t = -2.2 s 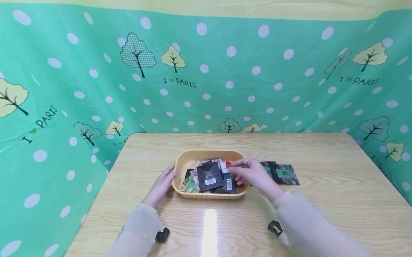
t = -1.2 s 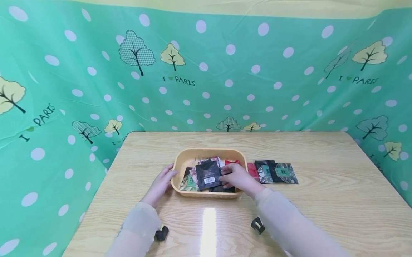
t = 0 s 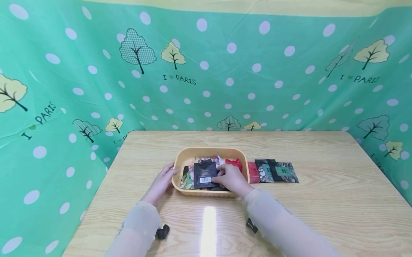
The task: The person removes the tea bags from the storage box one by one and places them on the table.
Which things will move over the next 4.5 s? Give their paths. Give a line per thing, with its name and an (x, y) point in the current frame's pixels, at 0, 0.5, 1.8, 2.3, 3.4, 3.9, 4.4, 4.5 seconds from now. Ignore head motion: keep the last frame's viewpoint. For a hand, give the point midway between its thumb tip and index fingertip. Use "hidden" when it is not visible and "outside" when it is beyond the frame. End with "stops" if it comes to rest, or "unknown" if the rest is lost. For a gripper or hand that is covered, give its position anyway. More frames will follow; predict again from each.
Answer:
black tea bag with barcode: (205, 175) (204, 175) (203, 169) (204, 167) (241, 155) (269, 155) (285, 161) (287, 162)
right hand: (212, 176) (211, 177) (213, 173) (215, 170) (253, 160) (281, 161) (298, 167) (300, 169)

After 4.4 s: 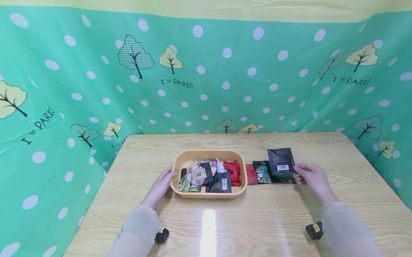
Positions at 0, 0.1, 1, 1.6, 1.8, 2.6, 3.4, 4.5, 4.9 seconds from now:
black tea bag with barcode: (281, 161) (283, 163) (290, 168) (293, 171) stops
right hand: (294, 168) (296, 169) (305, 175) (308, 177) (308, 178) (308, 180) (309, 179) (299, 172) (283, 167)

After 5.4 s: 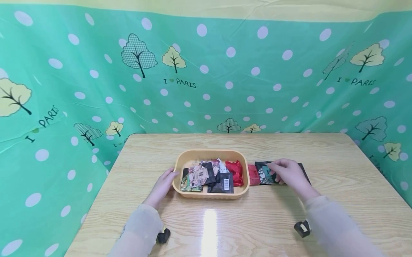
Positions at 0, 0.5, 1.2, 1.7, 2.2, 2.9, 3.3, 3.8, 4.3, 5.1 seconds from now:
black tea bag with barcode: (221, 183) (221, 183) (221, 183) (221, 183) (221, 183) (218, 183) (220, 182) (222, 181) (225, 178) (238, 172)
right hand: (267, 166) (245, 173) (232, 182) (230, 184) (228, 187) (227, 187) (228, 184) (229, 176) (233, 173) (250, 169)

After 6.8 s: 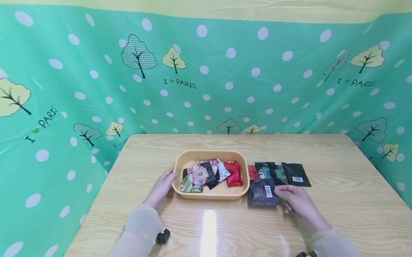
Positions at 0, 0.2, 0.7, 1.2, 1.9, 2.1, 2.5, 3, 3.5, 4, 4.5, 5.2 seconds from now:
right hand: (274, 193) (273, 194) (271, 196) (271, 198) (271, 197) (271, 197) (272, 198) (272, 200) (272, 199) (270, 197) (264, 189) (247, 182)

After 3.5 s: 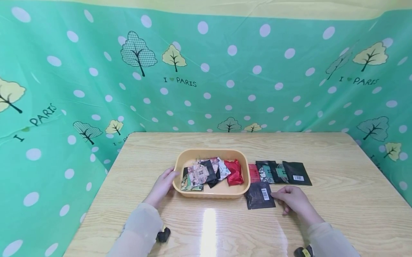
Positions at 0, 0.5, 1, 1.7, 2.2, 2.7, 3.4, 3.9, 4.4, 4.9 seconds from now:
right hand: (273, 198) (270, 196) (264, 188) (248, 181) (237, 177) (227, 176) (216, 175) (212, 175) (210, 178) (207, 179)

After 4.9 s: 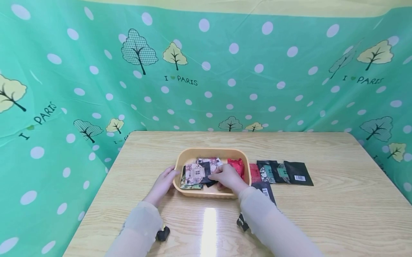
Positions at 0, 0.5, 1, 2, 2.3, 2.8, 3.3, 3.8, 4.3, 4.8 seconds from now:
pink floral and black tea bag: (198, 173) (197, 174) (197, 174) (198, 166) (199, 165) (203, 162) (214, 158) (232, 160) (246, 168) (259, 176)
right hand: (208, 179) (208, 180) (206, 183) (207, 173) (209, 172) (212, 169) (226, 165) (245, 168) (260, 177) (272, 186)

